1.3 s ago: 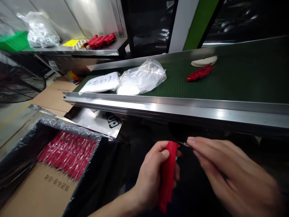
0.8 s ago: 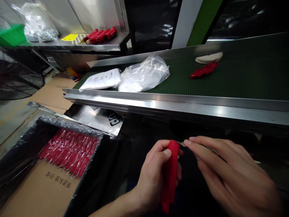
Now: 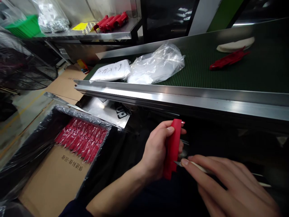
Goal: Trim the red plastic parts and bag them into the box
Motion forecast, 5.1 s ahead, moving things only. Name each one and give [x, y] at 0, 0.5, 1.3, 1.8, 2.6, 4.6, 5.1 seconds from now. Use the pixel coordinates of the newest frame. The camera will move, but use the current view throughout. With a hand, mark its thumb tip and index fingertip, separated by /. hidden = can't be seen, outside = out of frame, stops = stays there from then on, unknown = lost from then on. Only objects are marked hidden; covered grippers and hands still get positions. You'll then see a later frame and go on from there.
red plastic part: [173, 149] [172, 147] [176, 167] [175, 174] [179, 182] [208, 44] [197, 68]
red plastic part: [229, 60] [229, 60] [229, 60] [229, 60] [229, 60] [229, 60] [228, 88]
trimming knife with pale handle: [217, 174] [228, 166] [232, 155] [234, 160] [239, 155] hidden hidden
left hand: [174, 128]/[181, 127] [176, 127]/[179, 127] [199, 161]/[188, 150] [193, 159]/[193, 152] [189, 160]/[202, 163] [213, 54]/[206, 48] [243, 54]/[248, 45]
right hand: [203, 176]/[184, 166] [220, 170]/[208, 160] [217, 155]/[204, 142] [219, 165]/[207, 151] [226, 158]/[219, 144] unknown

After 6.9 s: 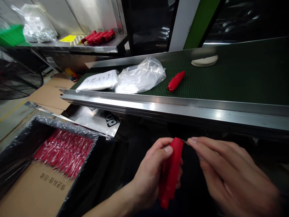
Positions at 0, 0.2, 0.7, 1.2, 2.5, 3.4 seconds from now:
red plastic part: [171, 172] [172, 173] [166, 155] [165, 146] [174, 165] [173, 168]
trimming knife with pale handle: [212, 152] [211, 154] [205, 173] [207, 186] [234, 145] [226, 157]
left hand: [172, 147]/[177, 145] [171, 145]/[177, 145] [166, 134]/[174, 133] [163, 125]/[169, 127] [192, 165]/[183, 159] [193, 165]/[183, 158]
right hand: [203, 156]/[190, 145] [200, 157]/[187, 146] [196, 177]/[176, 165] [205, 187]/[190, 176] [216, 153]/[208, 140] [210, 160]/[200, 148]

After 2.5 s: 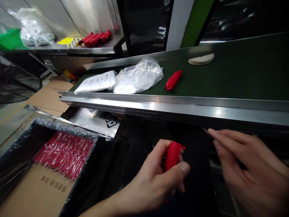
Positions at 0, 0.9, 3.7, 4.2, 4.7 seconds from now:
red plastic part: [172, 163] [171, 166] [161, 154] [158, 146] [154, 144]
trimming knife with pale handle: [230, 142] [223, 153] [204, 178] [199, 180] [194, 182]
left hand: [190, 162]/[182, 157] [190, 162]/[181, 156] [157, 132]/[173, 130] [150, 124]/[162, 120] [146, 123]/[157, 119]
right hand: [214, 150]/[205, 138] [208, 157]/[197, 146] [195, 179]/[183, 172] unknown

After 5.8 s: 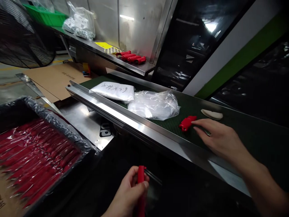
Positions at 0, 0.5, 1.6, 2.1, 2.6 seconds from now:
red plastic part: [141, 188] [135, 184] [153, 190] [163, 197] [187, 202]
trimming knife with pale handle: [217, 133] [229, 149] stops
small clear plastic bag: hidden [163, 111] [167, 178] [170, 189] [164, 194]
left hand: [150, 180]/[145, 177] [145, 183]/[140, 182] [173, 191]/[160, 170] [167, 202]/[164, 172] [164, 182]/[159, 182]
right hand: [196, 127]/[191, 123] [160, 110]/[163, 111] [176, 181]/[171, 178] [174, 205]/[169, 199] outside

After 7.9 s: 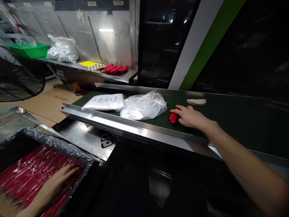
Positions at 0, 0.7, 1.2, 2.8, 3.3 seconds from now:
red plastic part: [174, 116] [141, 159] [135, 187] [188, 189] [174, 191]
small clear plastic bag: hidden hidden [151, 109] [169, 191] [170, 187]
left hand: [73, 170]/[81, 168] [142, 166]/[142, 141] [145, 193]/[142, 176] [167, 174]/[163, 176] [164, 174]/[164, 176]
right hand: [181, 118]/[171, 112] [149, 148]/[143, 135] [150, 111]/[153, 113] outside/[206, 212] outside/[186, 212]

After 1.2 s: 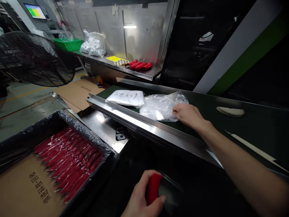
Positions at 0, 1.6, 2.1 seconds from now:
red plastic part: [154, 189] [214, 209] [196, 205]
small clear plastic bag: [174, 111] [190, 204] [192, 200]
left hand: [166, 198]/[162, 180] [189, 184]/[182, 184] [185, 183]/[183, 185]
right hand: [173, 112]/[175, 115] outside outside

